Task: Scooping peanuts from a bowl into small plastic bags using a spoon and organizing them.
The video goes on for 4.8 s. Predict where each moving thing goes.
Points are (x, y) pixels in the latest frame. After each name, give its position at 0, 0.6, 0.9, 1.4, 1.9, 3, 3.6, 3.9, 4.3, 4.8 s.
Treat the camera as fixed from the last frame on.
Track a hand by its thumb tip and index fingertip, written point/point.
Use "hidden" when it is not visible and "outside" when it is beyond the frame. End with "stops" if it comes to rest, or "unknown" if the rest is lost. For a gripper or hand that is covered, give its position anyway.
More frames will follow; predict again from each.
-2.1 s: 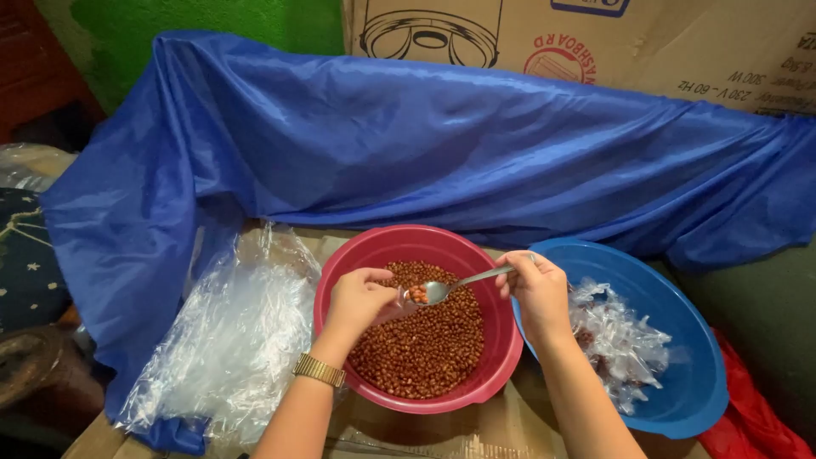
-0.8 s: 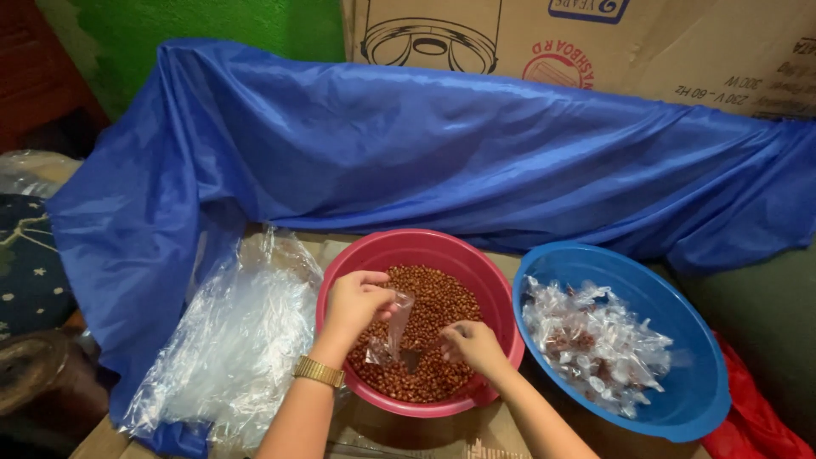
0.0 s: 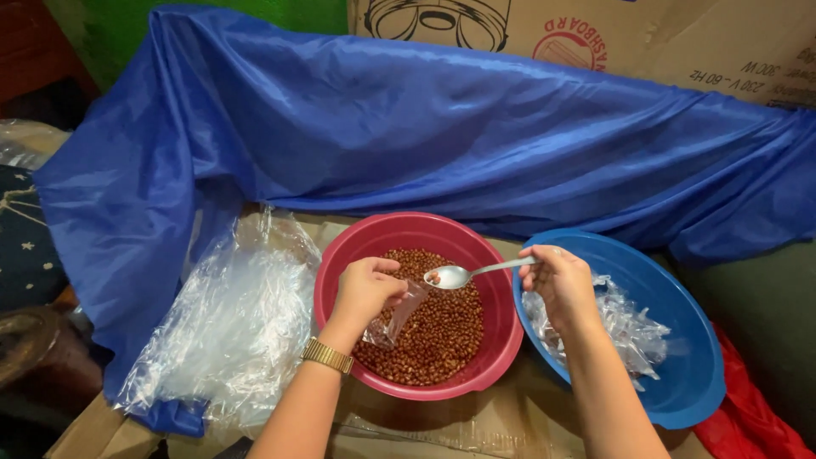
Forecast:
metal spoon: (474, 272) (481, 268) (490, 263) (458, 338) (488, 346) stops
small clear plastic bag: (394, 316) (397, 315) (397, 316) (395, 314) (439, 293) (442, 315) (447, 340) (449, 317) (448, 289) (447, 300)
left hand: (406, 287)/(395, 268) (412, 288)/(397, 269) (411, 286)/(397, 267) (406, 279)/(393, 261) (429, 271)/(416, 250) (436, 307)/(428, 330) (450, 343)/(449, 346) (448, 290)/(449, 285) (439, 282)/(445, 275) (450, 287)/(460, 287)
right hand: (534, 248)/(521, 251) (509, 249)/(495, 255) (496, 259)/(483, 261) (472, 346)/(467, 338) (446, 279)/(430, 262) (463, 321)/(454, 339) (444, 327)/(441, 337) (457, 285)/(455, 282) (437, 299)/(436, 289) (445, 295)/(449, 305)

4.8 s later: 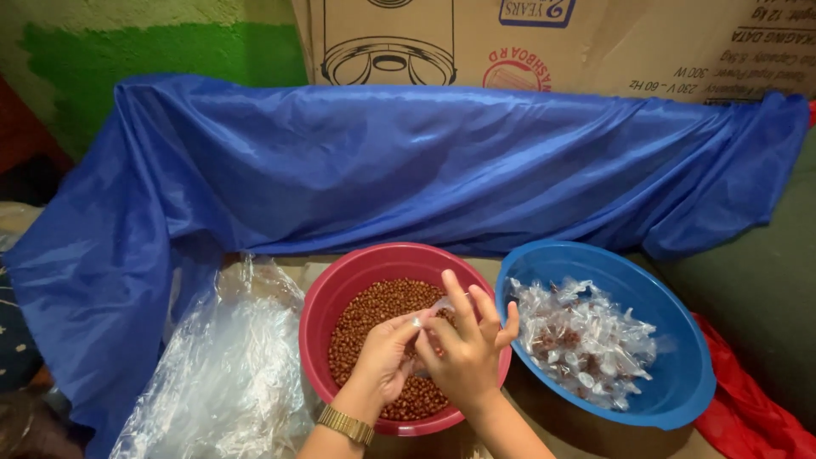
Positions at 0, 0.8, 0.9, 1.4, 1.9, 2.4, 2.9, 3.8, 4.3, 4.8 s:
small clear plastic bag: (427, 326) (423, 305) (430, 312) (552, 309) hidden hidden hidden hidden hidden hidden
small clear plastic bag: hidden hidden hidden hidden hidden (236, 315) (424, 323) (424, 342) (444, 317) (420, 320)
left hand: (429, 313)/(439, 312) (433, 326)/(437, 319) (435, 327)/(433, 327) (315, 324)/(295, 324) (235, 396)/(229, 369) (237, 291)/(235, 290) (408, 303)/(414, 323) (407, 316)/(411, 336) (377, 333)/(376, 342) (425, 326)/(433, 314)
right hand: (423, 322)/(429, 331) (434, 315)/(437, 319) (434, 318)/(440, 329) (562, 295)/(569, 296) (546, 309)/(561, 300) (514, 319)/(522, 309) (439, 302)/(419, 317) (451, 311)/(424, 312) (503, 287)/(496, 283) (426, 333)/(417, 318)

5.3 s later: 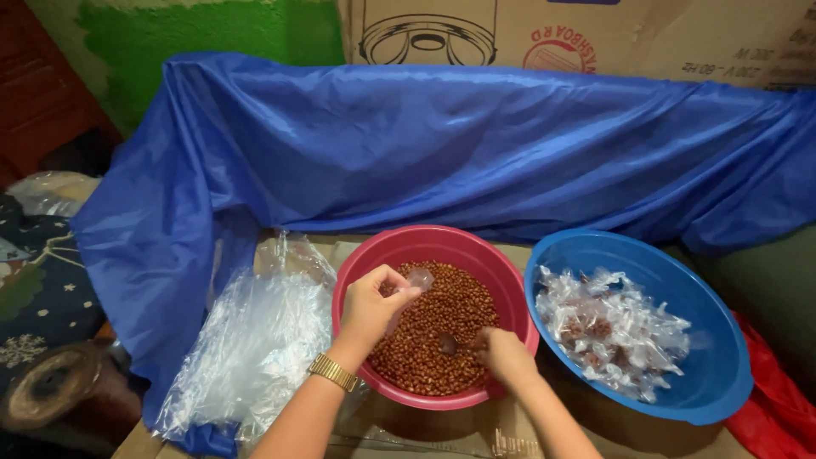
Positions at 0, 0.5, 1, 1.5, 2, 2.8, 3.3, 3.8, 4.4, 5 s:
metal spoon: (464, 347) (465, 329) (461, 323) (481, 290) (488, 299) (492, 301) (459, 355) (458, 352) (456, 344) (456, 344)
small clear plastic bag: (411, 288) (400, 292) (396, 293) (406, 312) (420, 310) (445, 340) (418, 316) (440, 341) (453, 350) (462, 327)
left hand: (419, 290)/(405, 297) (400, 284)/(401, 280) (395, 285)/(393, 285) (416, 295)/(415, 299) (423, 302)/(429, 289) (447, 328)/(456, 312) (410, 300)/(413, 294) (440, 325)/(451, 320) (452, 333)/(453, 337) (466, 346)/(462, 292)
right hand: (481, 358)/(476, 349) (478, 325)/(473, 323) (489, 320)/(478, 318) (536, 285)/(523, 283) (529, 288)/(514, 293) (553, 261)/(544, 284) (496, 352)/(493, 358) (453, 326)/(442, 301) (462, 335)/(451, 325) (459, 310)/(453, 311)

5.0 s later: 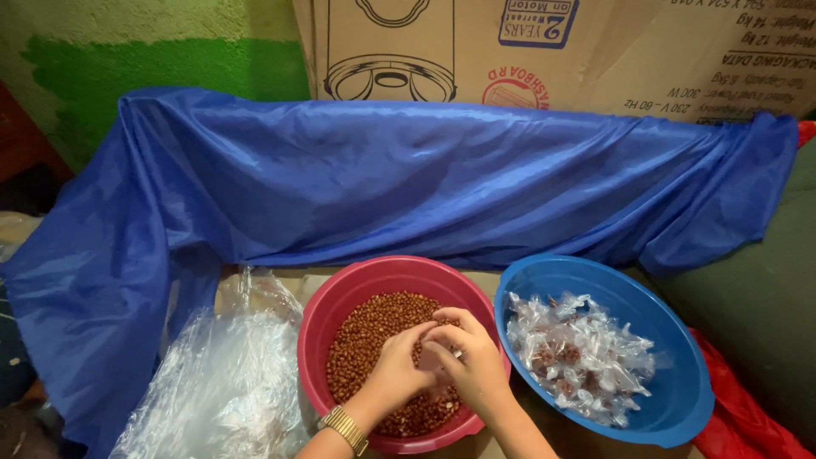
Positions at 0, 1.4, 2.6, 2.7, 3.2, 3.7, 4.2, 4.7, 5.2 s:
small clear plastic bag: (436, 361) (460, 355) (437, 322) (439, 322) (447, 335) (442, 327) (487, 316) hidden hidden
left hand: (441, 380)/(435, 324) (437, 342)/(448, 342) (436, 323)/(445, 327) (440, 326)/(443, 329) (449, 330)/(454, 332) (449, 340)/(447, 338) (375, 312)/(377, 316) (218, 400)/(209, 389) (191, 406)/(184, 396)
right hand: (432, 343)/(426, 345) (417, 376)/(425, 381) (432, 333)/(441, 346) (437, 332)/(443, 345) (452, 328)/(452, 324) (452, 337)/(455, 347) (512, 301)/(515, 310) (545, 318)/(549, 310) (423, 450)/(436, 454)

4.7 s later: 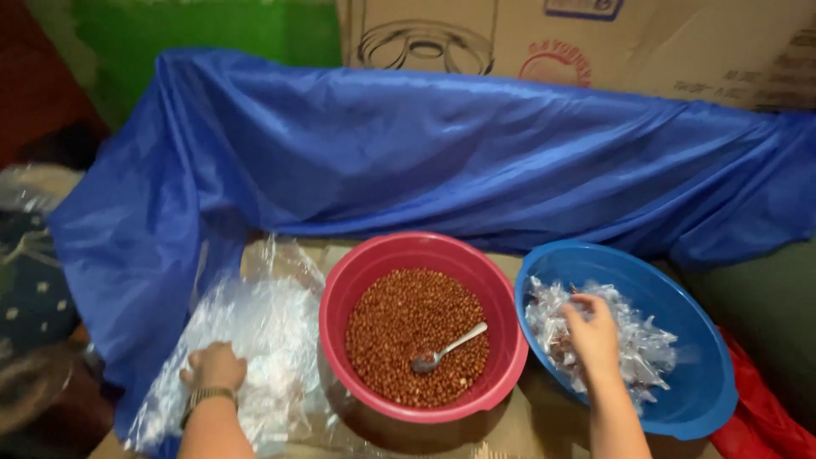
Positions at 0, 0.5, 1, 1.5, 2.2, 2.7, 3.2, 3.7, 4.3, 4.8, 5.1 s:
metal spoon: (449, 348) (449, 348) (449, 348) (449, 348) hidden hidden (442, 355) (457, 315) (453, 304) (456, 285) (448, 287)
small clear plastic bag: hidden hidden (299, 290) (408, 311) (459, 322) (434, 350) (408, 333) (380, 324) (384, 332) (391, 338) (396, 340)
left hand: (239, 359)/(231, 348) (214, 361)/(208, 353) (312, 277)/(310, 275) (414, 285)/(394, 249) (467, 347)/(464, 310) (444, 327)/(451, 320) (411, 302)/(401, 308) (374, 286)/(381, 294) (383, 301)/(380, 305) (391, 302)/(385, 298) (397, 304)/(397, 285)
right hand: (566, 305)/(570, 298) (434, 422)/(446, 427) (428, 419)/(444, 425) (446, 334)/(438, 309) (463, 333)/(456, 333) (454, 336)/(448, 324) (469, 352)/(456, 343) (477, 315)/(467, 317) (469, 313)/(462, 306) (493, 282)/(481, 287) (483, 282)/(473, 287)

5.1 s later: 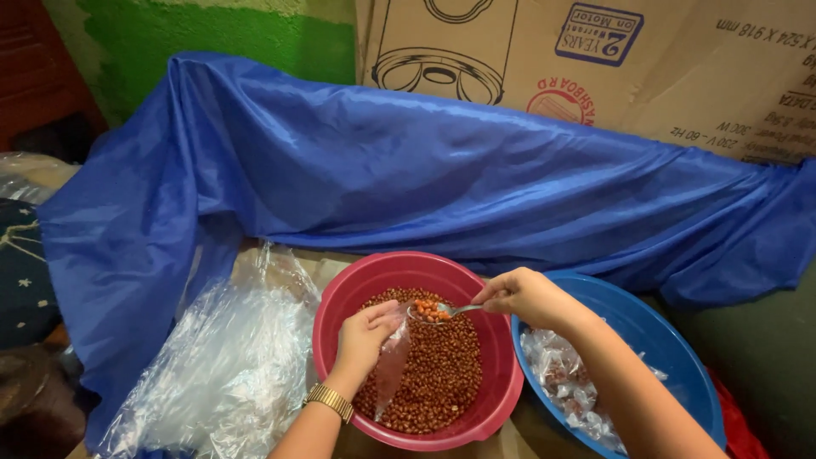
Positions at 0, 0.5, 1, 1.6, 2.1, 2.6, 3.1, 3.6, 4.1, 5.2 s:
metal spoon: (460, 310) (464, 308) (463, 307) (462, 310) (466, 323) (460, 389) (463, 389) (468, 389) (477, 389) (477, 389)
small clear plastic bag: (393, 358) (396, 360) (405, 362) (415, 369) (437, 375) (423, 364) (440, 381) (443, 364) (438, 347) (440, 384)
left hand: (396, 322)/(397, 303) (403, 322)/(399, 305) (409, 323)/(407, 312) (420, 326)/(419, 310) (448, 354)/(449, 326) (425, 346)/(427, 316) (440, 359)/(450, 327) (449, 369)/(444, 316) (441, 346)/(424, 361) (437, 379)/(421, 323)
right hand: (485, 306)/(475, 310) (489, 303)/(477, 307) (489, 300)/(479, 303) (485, 298)/(477, 305) (449, 344)/(482, 298) (482, 397)/(473, 397) (455, 351)/(449, 333) (448, 345)/(440, 347) (434, 348)/(428, 347) (463, 332)/(458, 330)

